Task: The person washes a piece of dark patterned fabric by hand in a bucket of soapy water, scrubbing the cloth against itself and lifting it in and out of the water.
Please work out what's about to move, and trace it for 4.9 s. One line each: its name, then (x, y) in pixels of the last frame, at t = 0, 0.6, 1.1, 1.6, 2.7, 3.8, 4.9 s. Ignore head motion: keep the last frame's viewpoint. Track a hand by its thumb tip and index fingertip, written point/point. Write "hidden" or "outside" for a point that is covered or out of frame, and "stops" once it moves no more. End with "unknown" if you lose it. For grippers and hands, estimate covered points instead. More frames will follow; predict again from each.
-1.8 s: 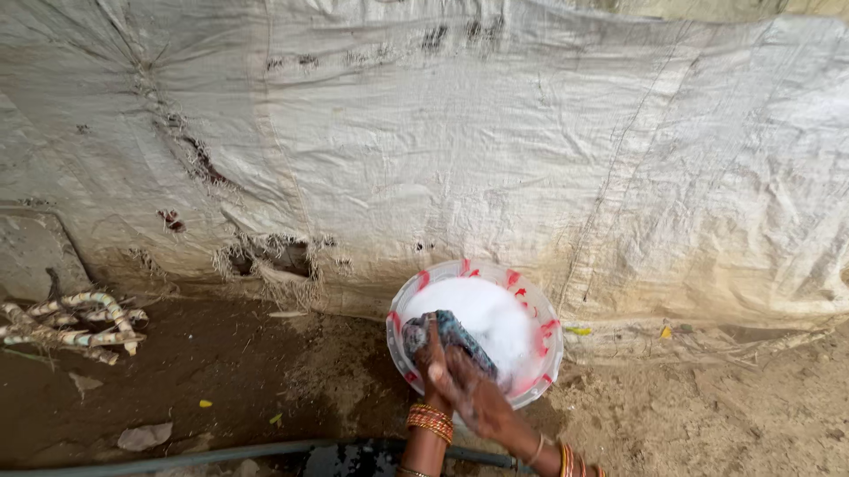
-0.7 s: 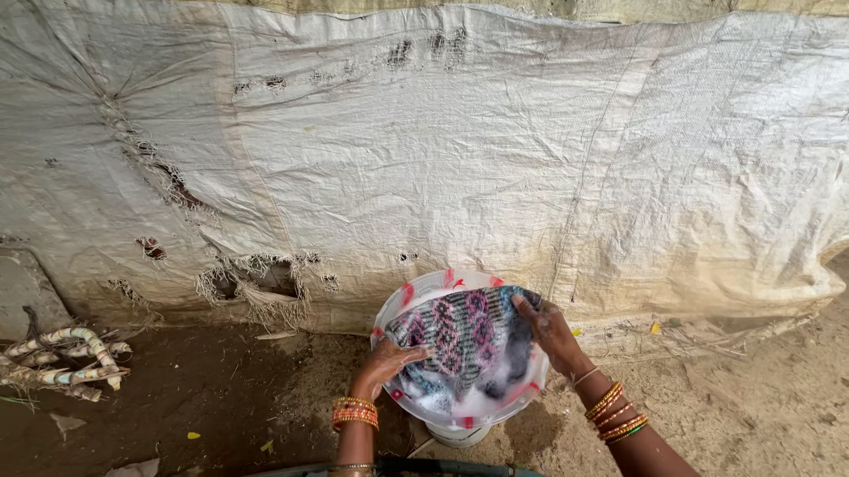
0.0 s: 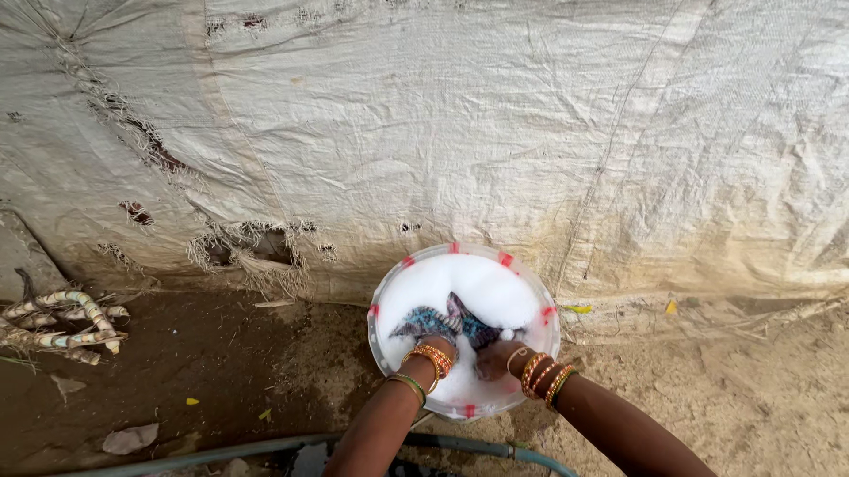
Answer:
dark patterned knit cloth: (451, 325) (458, 333) (480, 335) (467, 330) (476, 329) (464, 323) (464, 313)
left hand: (447, 362)/(444, 359) (424, 309)/(405, 308) (467, 299)/(461, 305) (449, 295)/(444, 300) (437, 306)/(428, 302) (459, 307)/(458, 299) (458, 370)/(457, 361)
right hand: (490, 376)/(488, 372) (521, 326)/(504, 304) (476, 304)/(484, 319) (468, 289)/(475, 291) (470, 282)/(474, 290) (469, 294)/(473, 312) (484, 367)/(465, 341)

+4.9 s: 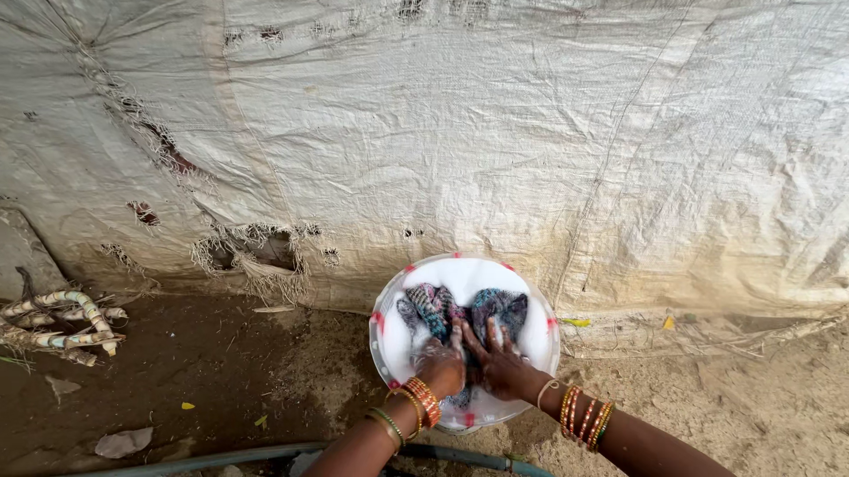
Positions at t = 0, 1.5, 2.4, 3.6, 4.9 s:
dark patterned knit cloth: (464, 318) (479, 336) (458, 340) (482, 326) (458, 348)
left hand: (458, 376)/(457, 366) (438, 383)/(446, 369) (395, 318)/(399, 320) (435, 363)/(432, 355) (442, 301)/(439, 287)
right hand: (485, 371)/(466, 345) (486, 395)/(481, 386) (525, 317)/(520, 308) (517, 310)/(515, 295) (471, 319)/(466, 281)

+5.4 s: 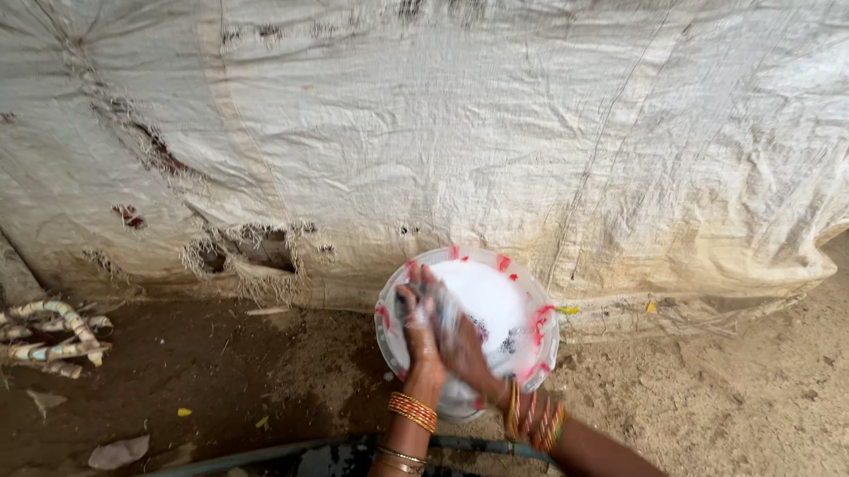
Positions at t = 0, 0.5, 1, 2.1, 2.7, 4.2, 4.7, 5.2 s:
dark patterned knit cloth: (444, 322) (460, 310) (441, 321) (468, 334) hidden (461, 354) (471, 350) (483, 345)
left hand: (390, 318)/(435, 297) (435, 308)/(449, 299) (417, 305)/(432, 298) (436, 313)/(426, 285) (447, 370)/(440, 362) (433, 369)/(444, 353) (436, 379)/(433, 382) (431, 356)/(427, 356)
right hand: (452, 271)/(436, 253) (458, 283)/(446, 274) (456, 329)/(444, 303) (504, 310)/(492, 296) (488, 362)/(490, 363) (495, 363)/(478, 354) (482, 374)/(484, 374) (513, 339)/(506, 334)

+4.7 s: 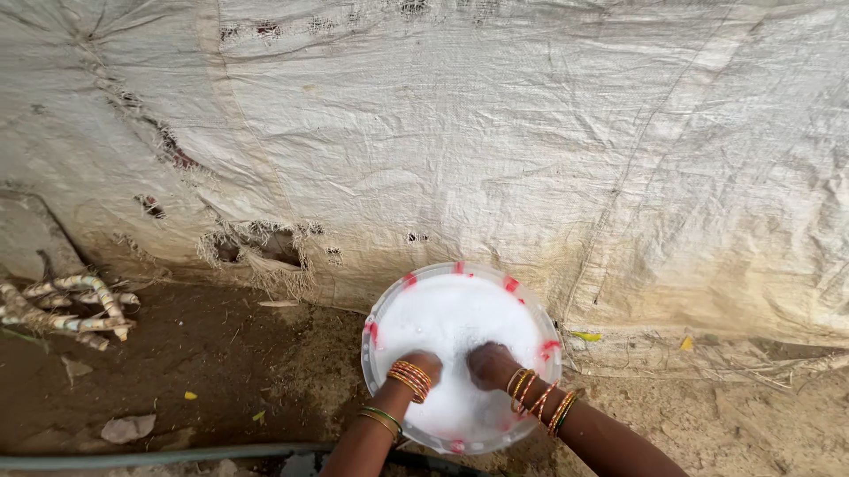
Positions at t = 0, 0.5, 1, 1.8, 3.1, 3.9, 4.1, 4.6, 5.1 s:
dark patterned knit cloth: (472, 352) (484, 350) (468, 349) (471, 343) hidden (468, 260) (461, 276) (459, 338) (451, 342)
left hand: (436, 372)/(433, 374) (427, 351)/(424, 350) (425, 354)/(426, 353) (412, 332)/(423, 325) (425, 373)/(420, 375) (385, 240)/(385, 218) (396, 251)/(392, 214) (429, 373)/(413, 376) (402, 328)/(398, 328)
right hand: (484, 377)/(486, 377) (517, 349)/(511, 343) (518, 352)/(512, 349) (500, 333)/(482, 318) (482, 385)/(487, 386) (532, 232)/(516, 189) (519, 245)/(499, 209) (484, 381)/(481, 370) (500, 348)/(494, 338)

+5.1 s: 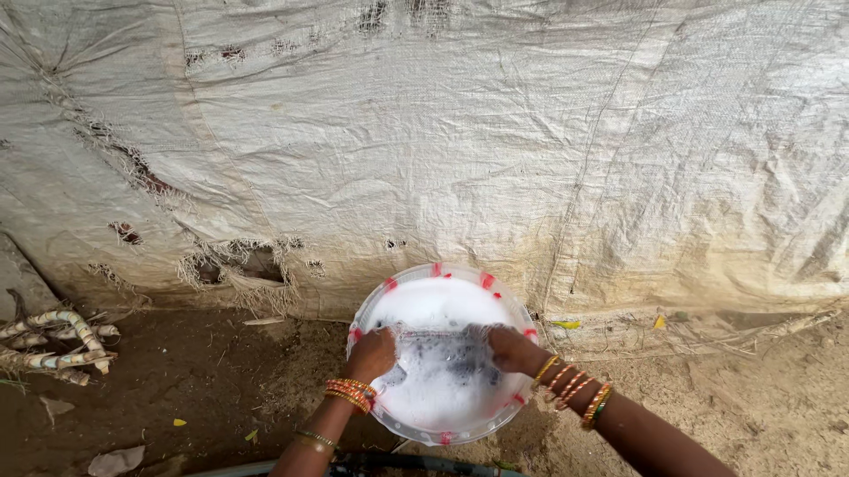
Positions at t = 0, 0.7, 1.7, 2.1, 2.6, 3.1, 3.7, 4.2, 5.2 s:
dark patterned knit cloth: (442, 355) (446, 251) (443, 310) (443, 325) (446, 304) (429, 340) (447, 338) (435, 328) (438, 322)
left hand: (392, 346)/(388, 346) (392, 189)/(392, 167) (416, 374)/(406, 376) (383, 300)/(368, 302) (380, 261)/(377, 243) (415, 381)/(410, 383) (390, 318)/(401, 297) (421, 306)/(423, 284) (415, 303)/(419, 287)
right hand: (491, 356)/(484, 347) (522, 190)/(496, 161) (470, 391)/(469, 391) (499, 305)/(473, 271) (484, 257)/(483, 242) (474, 383)/(482, 387) (490, 319)/(483, 290) (424, 288)/(426, 253) (444, 285)/(444, 242)

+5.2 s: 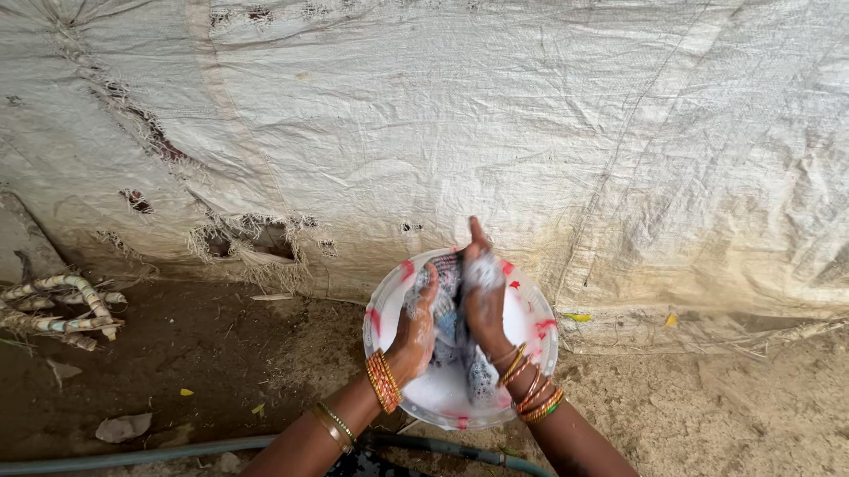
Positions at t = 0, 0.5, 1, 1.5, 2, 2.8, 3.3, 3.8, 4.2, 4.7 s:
dark patterned knit cloth: (454, 311) (431, 330) (445, 333) (453, 320) (434, 333) (452, 337) (474, 303) (442, 307) (439, 321) (457, 310)
left hand: (429, 291)/(431, 275) (430, 291)/(438, 276) (427, 293)/(432, 282) (427, 270)/(427, 262) (424, 269)/(443, 276) (431, 265)/(425, 254) (428, 291)/(420, 295) (413, 258)/(431, 268) (417, 265)/(439, 269) (423, 298)/(406, 299)
right hand: (467, 274)/(465, 229) (439, 303)/(444, 261) (460, 286)/(465, 252) (468, 266)/(463, 271) (446, 288)/(453, 286) (445, 309)/(451, 282) (522, 270)/(508, 277) (450, 274)/(460, 266) (451, 293)/(461, 281) (482, 284)/(492, 271)

